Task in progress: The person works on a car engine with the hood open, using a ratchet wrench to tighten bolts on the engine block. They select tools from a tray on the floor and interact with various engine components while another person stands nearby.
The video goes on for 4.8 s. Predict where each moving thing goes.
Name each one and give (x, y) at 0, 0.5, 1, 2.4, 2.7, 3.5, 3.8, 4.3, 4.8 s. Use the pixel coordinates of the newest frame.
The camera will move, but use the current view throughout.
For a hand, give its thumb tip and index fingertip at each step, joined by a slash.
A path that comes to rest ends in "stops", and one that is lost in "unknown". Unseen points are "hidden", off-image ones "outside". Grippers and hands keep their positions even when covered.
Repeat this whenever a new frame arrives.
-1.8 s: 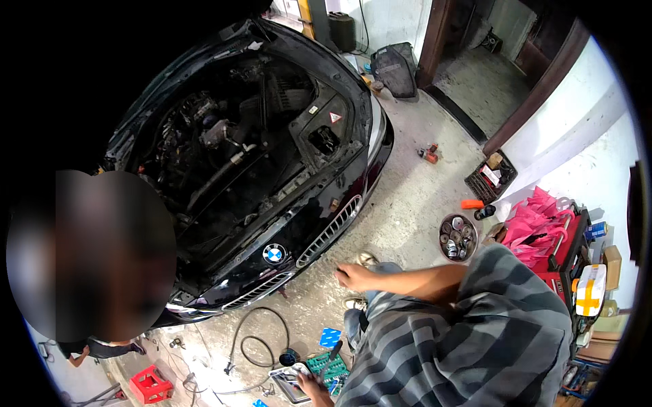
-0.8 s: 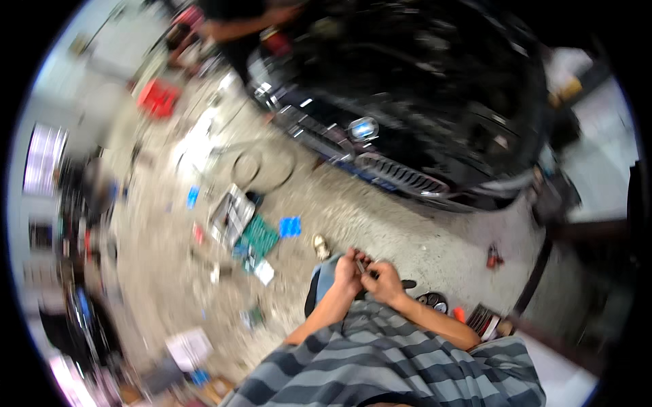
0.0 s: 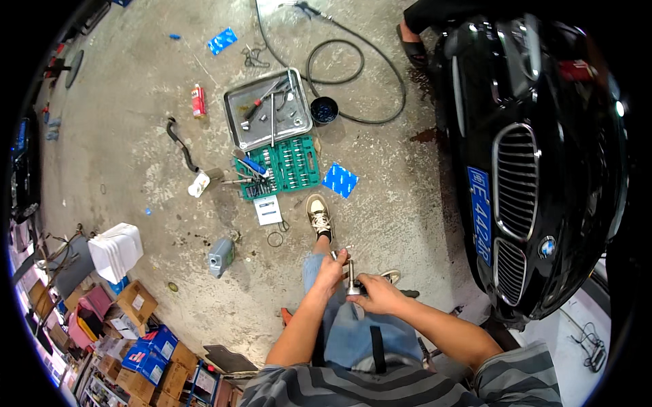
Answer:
ratchet wrench with black handle: (375, 292) (329, 206) (382, 269) (539, 378) (543, 370) (555, 371) (558, 366) (576, 359) (579, 359)
small chrome socket: hidden (286, 167) (360, 253) (549, 369) (551, 360) (559, 358) (562, 356) (582, 335) (582, 343)
dark socket adapter: (351, 273) hidden hidden (548, 368) (549, 361) (561, 364) (563, 359) (581, 347) (583, 349)
left hand: (345, 248)/(345, 254) (294, 167)/(289, 168) (369, 253)/(368, 249) (546, 373)/(549, 367) (549, 364)/(551, 360) (557, 360)/(560, 356) (560, 358)/(564, 356) (583, 338)/(579, 333) (580, 347)/(581, 341)
right hand: (349, 298)/(359, 281) (313, 212)/(320, 206) (382, 263)/(383, 261) (550, 370)/(550, 362) (551, 362)/(550, 356) (564, 362)/(565, 356) (567, 356)/(566, 350) (581, 350)/(581, 344) (586, 348)/(582, 346)

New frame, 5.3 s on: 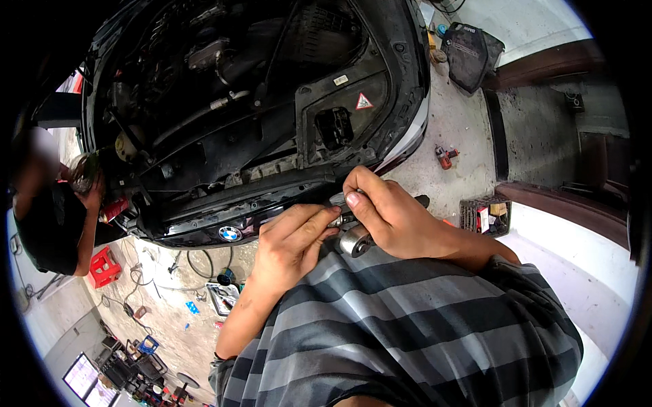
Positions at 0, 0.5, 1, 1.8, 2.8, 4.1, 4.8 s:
ratchet wrench with black handle: (365, 236) (365, 250) (361, 250) (363, 261) (347, 195) (279, 126) (256, 50)
small chrome socket: (335, 221) (340, 239) (337, 225) (332, 232) (287, 205) (239, 103) (226, 59)
dark socket adapter: (347, 217) (351, 236) (347, 229) (350, 231) (307, 198) (252, 120) hidden
left hand: (333, 232)/(336, 209) (335, 244)/(340, 227) (328, 238)/(337, 225) (339, 241)/(335, 224) (296, 203)/(299, 196) (241, 102)/(253, 109) (219, 59)/(226, 58)
right hand: (350, 197)/(352, 195) (357, 215)/(351, 209) (350, 219)/(352, 209) (355, 241)/(347, 220) (332, 202)/(323, 171) (285, 131)/(282, 111) (260, 48)/(261, 46)

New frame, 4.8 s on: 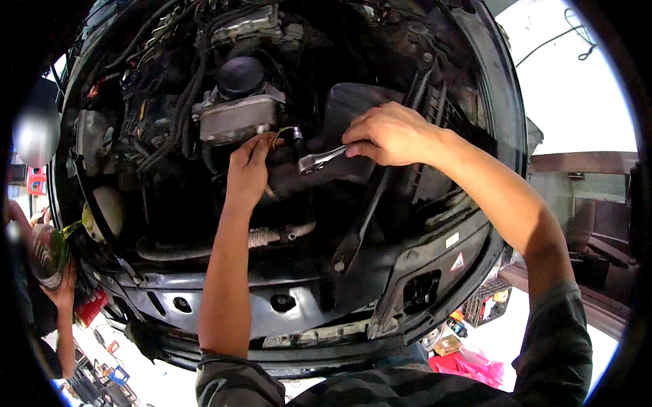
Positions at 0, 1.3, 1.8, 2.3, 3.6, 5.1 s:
ratchet wrench with black handle: (344, 151) (306, 118) (328, 115) (298, 95) (286, 101) (319, 113)
small chrome socket: (275, 141) (281, 117) stops
left hand: (263, 141)/(274, 137) (302, 150)/(283, 128) (300, 150)/(285, 133) (294, 151)/(280, 140) (306, 146)/(284, 152) (304, 151)/(280, 142)
right hand: (354, 151)/(353, 144) (325, 103)/(323, 99) (333, 110)/(344, 83) (293, 54)/(300, 44) (277, 58)/(277, 44) (341, 74)/(341, 68)

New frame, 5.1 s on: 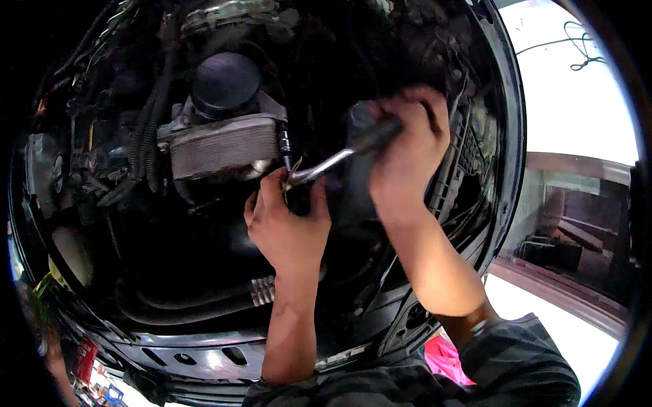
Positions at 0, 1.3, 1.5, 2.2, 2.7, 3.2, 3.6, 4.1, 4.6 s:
ratchet wrench with black handle: (348, 152) (322, 157) (244, 142) (336, 115) (195, 180) (343, 151) (336, 162) (191, 166) (342, 134)
small chrome socket: (285, 141) (272, 145) hidden hidden hidden (275, 142) (278, 141) (276, 132) (273, 138)
dark socket adapter: (287, 163) (274, 165) hidden hidden hidden (278, 162) (280, 163) hidden hidden
left hand: (311, 185)/(280, 174) (319, 186)/(280, 179) (316, 186)/(280, 178) (312, 189)/(276, 179) (308, 192)/(264, 171) (314, 186)/(262, 170) (314, 189)/(261, 170) (311, 182)/(272, 170) (302, 178)/(242, 162)
right hand: (384, 100)/(385, 91) (336, 107)/(335, 117) (264, 127)/(272, 127) (275, 118)/(284, 103) (218, 128)/(228, 110) (372, 111)/(371, 108) (341, 112)/(335, 118) (212, 141)/(225, 119) (335, 95)/(342, 91)

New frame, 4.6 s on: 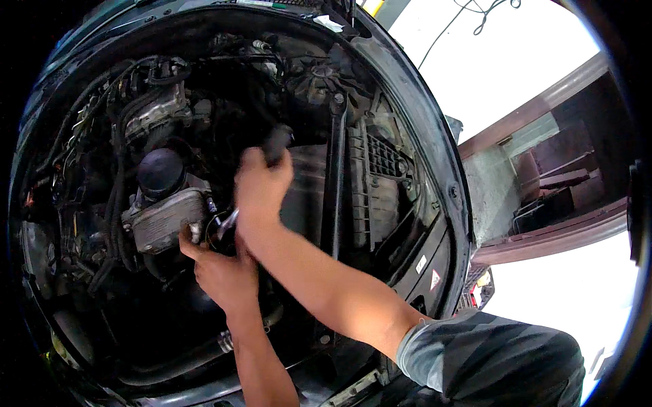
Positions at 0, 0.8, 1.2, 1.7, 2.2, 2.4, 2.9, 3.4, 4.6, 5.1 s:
ratchet wrench with black handle: (255, 183) (244, 167) (216, 172) (212, 173) (245, 198) (202, 166) (275, 168) (212, 162) (177, 186) (134, 221)
left hand: (243, 232)/(192, 227) (236, 237)/(211, 232) (245, 234)/(197, 223) (247, 228)/(196, 225) (243, 235)/(197, 232) (253, 232)/(194, 224) (253, 219)/(197, 216) (248, 220)/(213, 220) (253, 228)/(224, 229) (249, 235)/(214, 237)
right hand: (239, 154)/(245, 150) (211, 168)/(226, 146) (194, 184)/(201, 159) (199, 182)/(206, 163) (246, 135)/(250, 134) (192, 166)/(190, 155) (259, 127)/(260, 125) (197, 169)/(194, 158) (167, 190)/(176, 187) (132, 209)/(129, 182)

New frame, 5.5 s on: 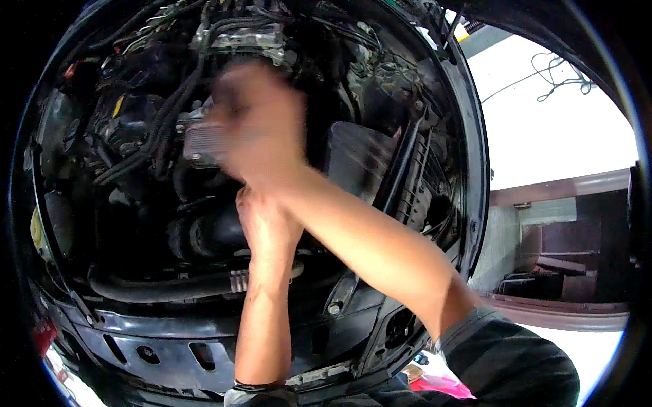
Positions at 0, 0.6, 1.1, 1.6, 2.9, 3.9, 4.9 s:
ratchet wrench with black handle: (234, 102) (198, 124) (282, 98) (302, 136) (319, 142) (244, 109) (296, 140)
left hand: (301, 186)/(277, 175) (301, 185)/(279, 173) (301, 182)/(272, 168) (296, 180)/(266, 166) (295, 181)/(252, 166) (295, 183)/(256, 166) (294, 187)/(261, 171)
right hand: (241, 107)/(244, 92) (205, 118)/(210, 99) (264, 100)/(274, 92) (296, 94)/(303, 92) (326, 110)/(331, 108) (246, 116)/(250, 90) (290, 86)/(295, 85)

